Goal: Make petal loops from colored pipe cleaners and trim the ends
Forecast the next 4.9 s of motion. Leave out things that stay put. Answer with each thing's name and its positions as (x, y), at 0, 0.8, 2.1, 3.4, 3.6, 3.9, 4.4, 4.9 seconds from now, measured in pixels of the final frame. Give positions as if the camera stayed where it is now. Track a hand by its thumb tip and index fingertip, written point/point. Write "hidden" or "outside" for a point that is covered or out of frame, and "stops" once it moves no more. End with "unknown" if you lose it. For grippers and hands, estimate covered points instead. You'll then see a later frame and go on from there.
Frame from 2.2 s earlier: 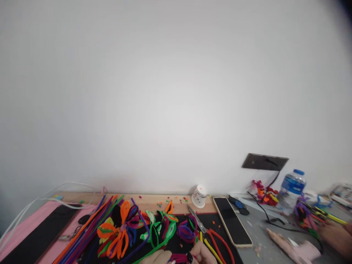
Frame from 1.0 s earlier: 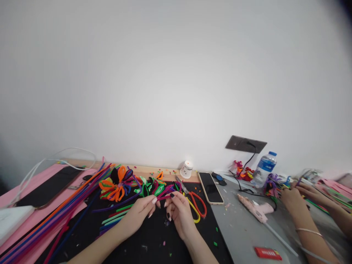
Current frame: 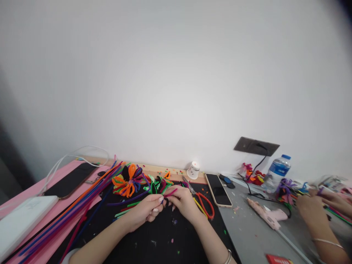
magenta and blue pipe cleaner bundle: (166, 195) (166, 201) (164, 206) (164, 206) (165, 203) stops
left hand: (165, 196)/(164, 205) (165, 202)/(161, 212) (164, 209)/(159, 217) (166, 206)/(164, 216) (166, 202)/(165, 213) (167, 203)/(166, 214) (167, 202)/(163, 214) (166, 199)/(162, 211)
right hand: (167, 195)/(162, 196) (167, 202)/(163, 202) (165, 208)/(168, 212) (165, 205)/(167, 213) (166, 202)/(169, 209) stops

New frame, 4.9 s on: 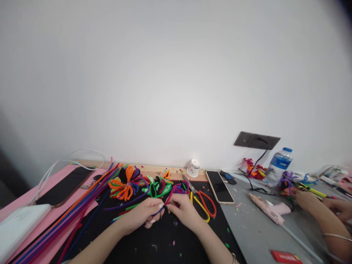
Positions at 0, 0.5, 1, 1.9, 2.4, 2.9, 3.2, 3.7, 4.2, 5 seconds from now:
magenta and blue pipe cleaner bundle: (166, 205) (164, 207) (165, 210) (165, 213) (166, 210) (168, 207) (168, 208) (170, 206) (166, 200) (167, 203)
left hand: (166, 202)/(162, 215) (166, 207)/(161, 219) (165, 212)/(161, 222) (165, 215)/(160, 227) (166, 211)/(161, 223) (168, 208)/(165, 220) (166, 207)/(160, 221) (165, 204)/(162, 217) (165, 201)/(163, 211) (166, 207)/(163, 218)
right hand: (167, 206)/(168, 211) (165, 205)/(168, 209) (166, 212)/(169, 216) (164, 216)/(168, 219) (163, 209)/(168, 218) (165, 205)/(168, 214) (166, 204)/(168, 213) (168, 199)/(172, 207) (167, 204)/(168, 198) (167, 205)/(166, 213)

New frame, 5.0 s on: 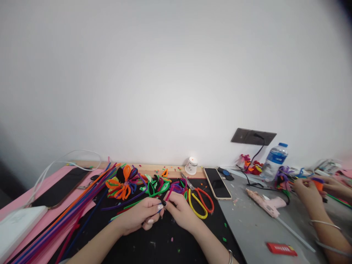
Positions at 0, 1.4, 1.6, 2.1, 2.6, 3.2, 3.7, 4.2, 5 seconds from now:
magenta and blue pipe cleaner bundle: (165, 200) (159, 195) (161, 196) (159, 195) (157, 196) (158, 196) (160, 195) (158, 197) (157, 198)
left hand: (163, 204)/(161, 215) (161, 193)/(166, 194) (163, 195)/(164, 198) (161, 192)/(160, 193) (161, 191)/(157, 198) (159, 191)/(159, 195) (158, 195)/(162, 186) (156, 188)/(161, 193) (157, 191)/(159, 193)
right hand: (164, 202)/(164, 211) (163, 200)/(166, 198) (165, 203)/(164, 203) (168, 195)/(168, 206) (168, 196)/(170, 205) (164, 198)/(158, 201) (171, 190)/(171, 196) (170, 192)/(169, 197) (170, 193)/(169, 198)

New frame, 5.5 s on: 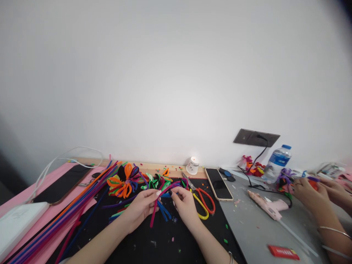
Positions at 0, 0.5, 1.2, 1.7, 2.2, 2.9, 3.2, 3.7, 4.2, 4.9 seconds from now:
left hand: (161, 192)/(161, 195) (163, 195)/(162, 196) (162, 192)/(161, 197) (166, 198)/(164, 196) (165, 199)/(165, 198) (161, 193)/(160, 190) (160, 192)/(160, 190) (159, 191)/(159, 188) (157, 189)/(157, 185) (157, 188)/(155, 185)
right hand: (171, 193)/(170, 196) (172, 190)/(172, 194) (172, 191)/(171, 194) (173, 189)/(173, 194) (174, 188)/(172, 192) (172, 192)/(175, 197) (170, 193)/(173, 199) (170, 192)/(172, 198) (172, 194)/(172, 202) (160, 213)/(159, 213)

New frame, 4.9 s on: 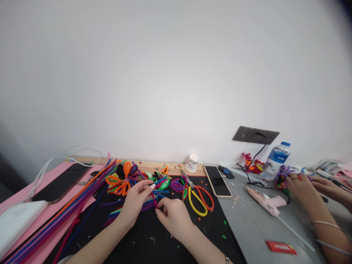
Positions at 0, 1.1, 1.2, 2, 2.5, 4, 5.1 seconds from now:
magenta and blue pipe cleaner bundle: (156, 194) (158, 195) (158, 196) (159, 197) (157, 194) (162, 197) (164, 196)
left hand: (155, 185)/(154, 183) (158, 188)/(157, 185) (158, 189)/(157, 185) (159, 191)/(159, 187) (156, 186)/(155, 183) (161, 192)/(160, 186) (162, 194)/(160, 191)
right hand: (159, 210)/(158, 210) (172, 190)/(174, 196) (172, 190)/(174, 196) (171, 188)/(172, 189) (169, 191)/(172, 196) (170, 190)/(171, 195) (167, 191)/(167, 195)

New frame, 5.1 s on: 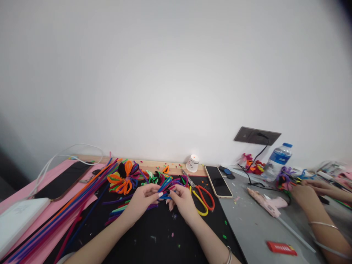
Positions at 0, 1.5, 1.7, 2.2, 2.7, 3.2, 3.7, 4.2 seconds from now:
magenta and blue pipe cleaner bundle: (165, 195) (164, 200) (164, 201) (164, 207) (164, 208) (164, 211) (164, 211) (161, 210)
left hand: (163, 194)/(161, 190) (167, 202)/(166, 211) (168, 204)/(166, 213) (169, 209)/(163, 222) (169, 208)/(165, 218) (169, 210)/(166, 226) (170, 210)/(168, 217) (170, 206)/(164, 216)
right hand: (168, 190)/(168, 194) (165, 195)/(167, 198) (165, 196)/(167, 199) (163, 199)/(167, 200) (165, 196)/(171, 201) (163, 203)/(166, 201) (164, 198)/(167, 201) (163, 197)/(167, 200)

